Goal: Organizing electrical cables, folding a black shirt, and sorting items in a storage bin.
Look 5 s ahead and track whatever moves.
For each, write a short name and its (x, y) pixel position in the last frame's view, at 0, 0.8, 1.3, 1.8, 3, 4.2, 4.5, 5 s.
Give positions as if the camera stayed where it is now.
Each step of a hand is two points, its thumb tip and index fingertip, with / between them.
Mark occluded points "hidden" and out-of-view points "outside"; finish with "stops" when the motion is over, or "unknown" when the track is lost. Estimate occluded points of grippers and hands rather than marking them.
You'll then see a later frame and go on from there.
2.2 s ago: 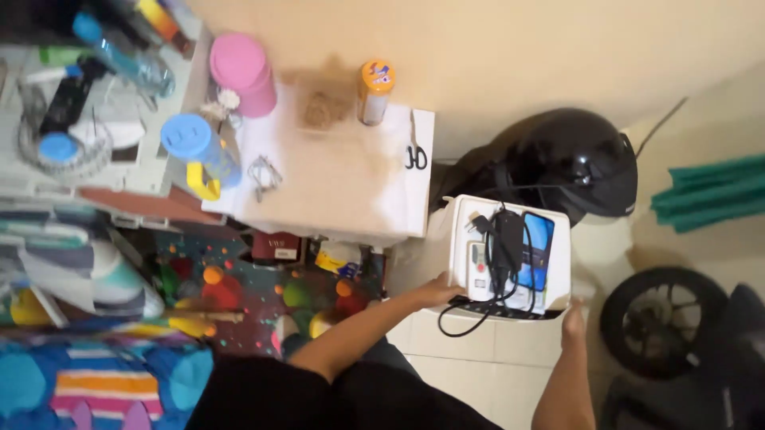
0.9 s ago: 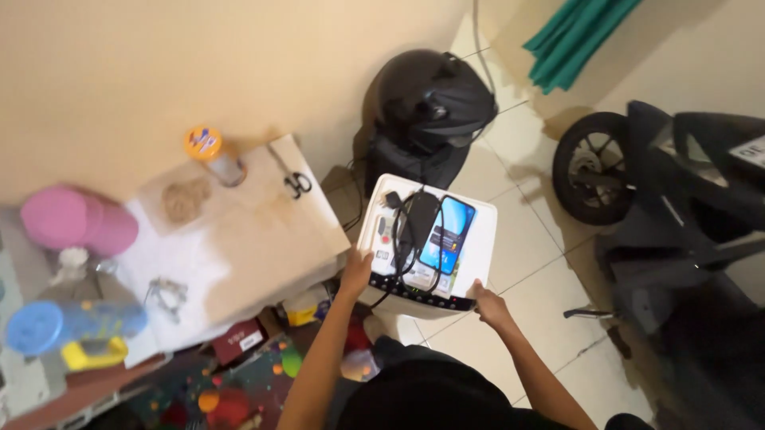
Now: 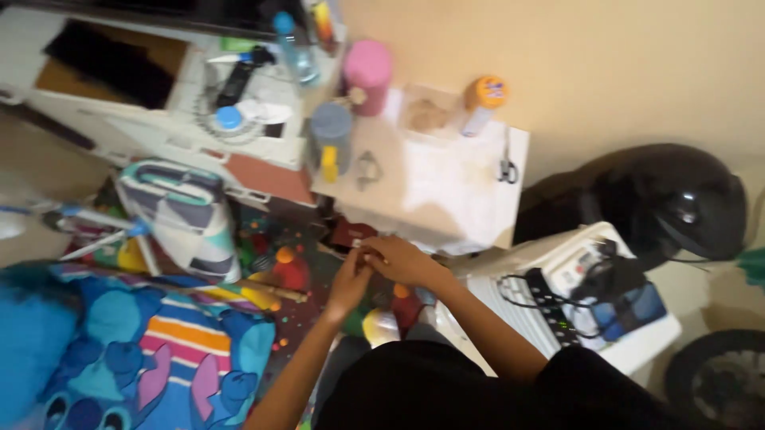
yellow book with black case on top: (114, 69) (114, 69) (114, 69) (114, 69) (114, 69) (114, 69) (86, 77) (58, 84)
left hand: (370, 263)/(370, 250) (256, 172)/(257, 163) (245, 184)/(235, 150) (245, 183)/(242, 150) (224, 150)/(226, 142) (222, 156)/(212, 149) (229, 165)/(223, 154) (219, 168)/(212, 151)
right hand: (369, 259)/(364, 246) (278, 147)/(276, 140) (245, 182)/(252, 148) (253, 193)/(261, 159) (252, 106)/(247, 98) (229, 127)/(225, 103) (134, 135)/(138, 78) (147, 155)/(126, 99)

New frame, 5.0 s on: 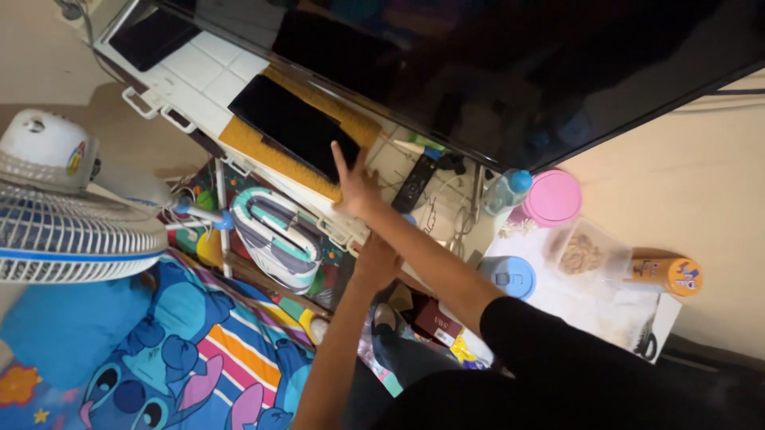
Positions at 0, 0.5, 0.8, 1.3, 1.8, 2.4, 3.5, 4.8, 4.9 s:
yellow book with black case on top: (299, 131) (311, 123) (326, 118) stops
wavy black wire headband: (400, 209) (400, 209) (400, 209) (400, 209) (396, 231) (387, 245) (359, 214) (340, 215) (340, 215)
small blue-lidded jar: (408, 220) (408, 220) (408, 220) (408, 220) (408, 220) (408, 220) (433, 223) (449, 241) (446, 243)
left hand: (405, 252)/(402, 228) (418, 257)/(414, 245) (410, 255)/(412, 240) (418, 260)/(408, 255) (422, 276)/(424, 260) (382, 214)/(385, 228) (343, 185)/(351, 203) (418, 223)/(414, 196) (433, 220)/(431, 192)
right hand: (333, 211)/(335, 141) (311, 191)/(335, 142) (332, 186)/(364, 137) (472, 244)/(482, 232) (458, 243)/(455, 228) (466, 247)/(453, 240) (431, 230)/(449, 206) (444, 254)/(467, 230) (444, 257)/(467, 233)

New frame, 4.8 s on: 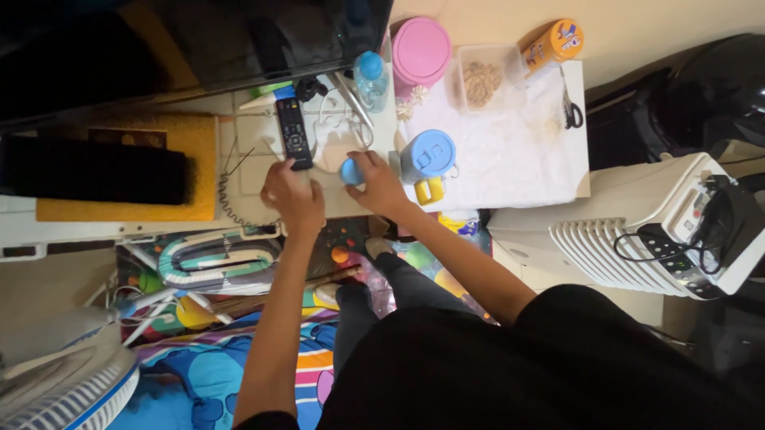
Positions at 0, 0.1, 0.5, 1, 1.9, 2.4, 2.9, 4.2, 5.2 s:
wavy black wire headband: (243, 215) (243, 215) (243, 215) (243, 215) (243, 215) (243, 215) (243, 215) (283, 210) (277, 205)
small blue-lidded jar: (353, 171) (353, 173) (364, 188) (377, 167) (437, 73) (414, 162) (385, 204) (396, 194) (400, 193)
black remote control: (293, 133) (291, 132) (307, 123) (334, 192) (335, 191) (339, 199) (345, 186) stops
clear-framed eyeglasses: (362, 134) (362, 134) (362, 134) (362, 134) (362, 134) (362, 134) (362, 134) (276, 173) (284, 175)
left hand: (311, 178)/(285, 158) (322, 165)/(299, 143) (323, 153)/(301, 121) (349, 217)/(332, 188) (379, 199)/(361, 170) (376, 194)/(348, 166) (361, 196)/(356, 175) (261, 194)/(249, 180) (282, 199)/(251, 185)
right hand: (348, 188)/(350, 153) (351, 190)/(353, 155) (365, 205)/(359, 172) (371, 184)/(385, 149) (426, 80)/(439, 69) (410, 178)/(409, 142) (388, 220)/(377, 188) (395, 212)/(387, 183) (393, 216)/(387, 186)

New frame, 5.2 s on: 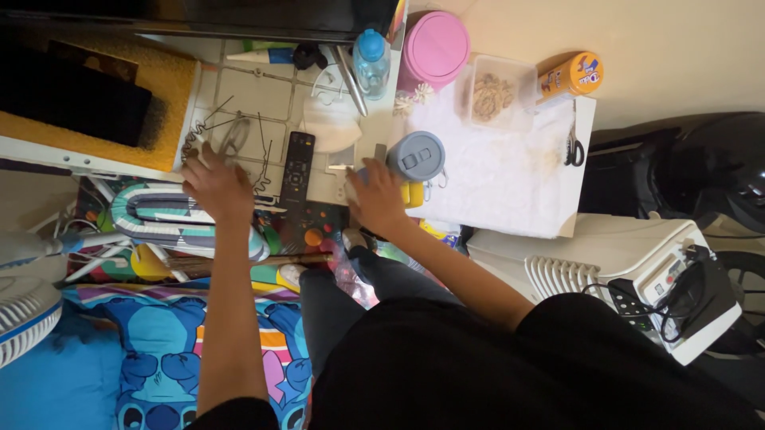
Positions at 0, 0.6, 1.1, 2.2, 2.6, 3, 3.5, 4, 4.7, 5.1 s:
small blue-lidded jar: (361, 179) (363, 178) (364, 177) (364, 177) (364, 177) (364, 177) (358, 159) (344, 162) (358, 181) (358, 181)
black remote control: (296, 168) (297, 158) (292, 157) (290, 156) (310, 159) stops
cream face mask: (331, 124) (331, 124) (331, 120) (402, 99) (418, 142) (428, 136) (430, 124) (430, 124) (430, 124) (399, 108)
small white hand mirror: (341, 159) (341, 159) (341, 159) (341, 159) (341, 159) (345, 148) (341, 147) (330, 144) hidden hidden
clear bottle with blue cap: (371, 63) (371, 63) (371, 63) (371, 63) (371, 63) (371, 63) (371, 63) (371, 63) (369, 69) (370, 95)
left hand: (237, 167)/(203, 147) (309, 193)/(293, 163) (306, 190)/(286, 163) (309, 184)/(283, 162) (345, 187)/(338, 159) (330, 176)/(332, 153) (323, 182)/(329, 154) (333, 182)/(321, 159) (366, 112)/(343, 76) (369, 111)/(339, 72)
right hand: (351, 203)/(349, 170) (339, 171)/(335, 157) (342, 145)/(345, 135) (434, 124)/(428, 113) (440, 172)/(441, 160) (439, 174)/(444, 161) (358, 176)/(344, 152) (342, 175)/(342, 138) (358, 70)/(369, 33) (395, 114)/(405, 96)

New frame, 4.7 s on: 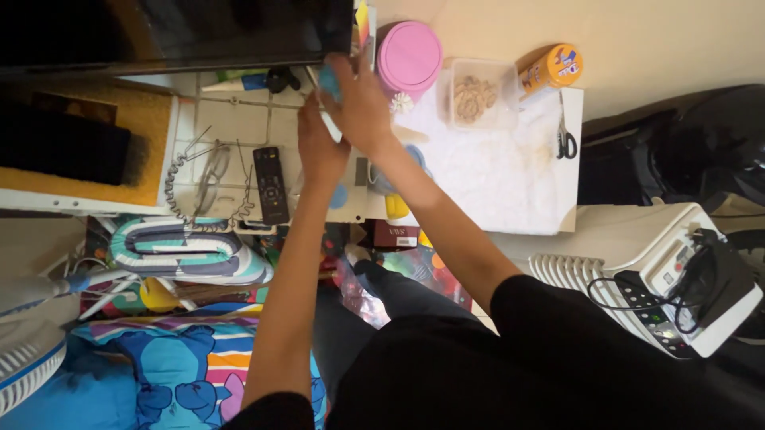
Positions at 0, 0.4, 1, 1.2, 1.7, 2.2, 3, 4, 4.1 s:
cream face mask: (404, 135) (380, 119) (406, 159) (397, 162) (396, 167) (403, 175) stops
clear bottle with blue cap: (331, 86) (333, 111) (328, 110) (339, 111) (350, 116) (353, 121) (357, 108) stops
small yellow and black carton: (361, 24) (361, 24) (361, 24) (361, 24) (361, 24) (352, 21) outside outside outside
left hand: (344, 127)/(317, 94) (345, 127)/(310, 91) (336, 127)/(305, 89) (344, 126)/(316, 90) (354, 135)/(328, 93) (352, 141)/(326, 98) stops
right hand: (328, 88)/(333, 51) (378, 125)/(387, 107) (412, 150)/(410, 146) (404, 157)/(407, 143) (413, 194)/(406, 130) (346, 62)/outside outside (335, 45)/outside (325, 42)/outside

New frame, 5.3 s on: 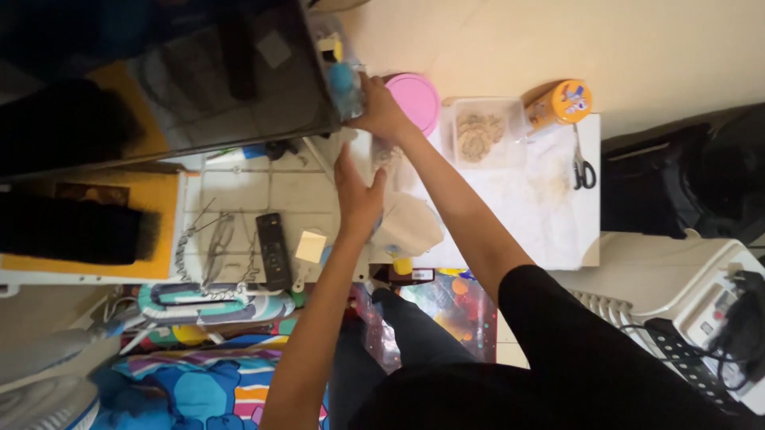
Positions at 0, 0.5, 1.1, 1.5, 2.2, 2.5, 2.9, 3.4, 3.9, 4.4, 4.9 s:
yellow book with black case on top: (86, 223) (86, 223) (86, 223) (86, 223) (86, 223) (86, 223) (86, 223) (86, 223) (86, 223) (86, 223) (49, 236)
small blue-lidded jar: (338, 254) (338, 254) (319, 221) (334, 223) (294, 191) (316, 185) (312, 170) stops
black remote control: (274, 251) (274, 251) (274, 251) (274, 251) (274, 251) (274, 251) (274, 251) (274, 251) (265, 254) (287, 224) (265, 227)
small white hand mirror: (311, 247) (311, 247) (311, 247) (311, 247) (311, 247) (311, 247) (311, 247) (292, 254) (309, 249) (306, 262) hidden
black hair claw clip: (281, 149) (281, 149) (266, 137) (279, 142) (296, 153) stops
left hand: (382, 170)/(340, 141) (335, 217)/(323, 198) (346, 248)/(331, 211) (342, 251)/(340, 217) (301, 201)/(276, 179) (319, 196)/(306, 170) (315, 212)/(293, 192) (251, 279)/(204, 274) (281, 273)/(236, 263) (291, 263)/(266, 235) (177, 245)/(119, 254)
right hand: (346, 126)/(361, 69) (351, 159)/(357, 130) (284, 143)/(277, 134) (288, 145)/(293, 140) (319, 212)/(302, 179) (345, 238)/(337, 212) (336, 272)/(330, 249) (305, 278)/(302, 271) (323, 208)/(320, 202) (321, 247)/(313, 229) (269, 285)/(240, 259)

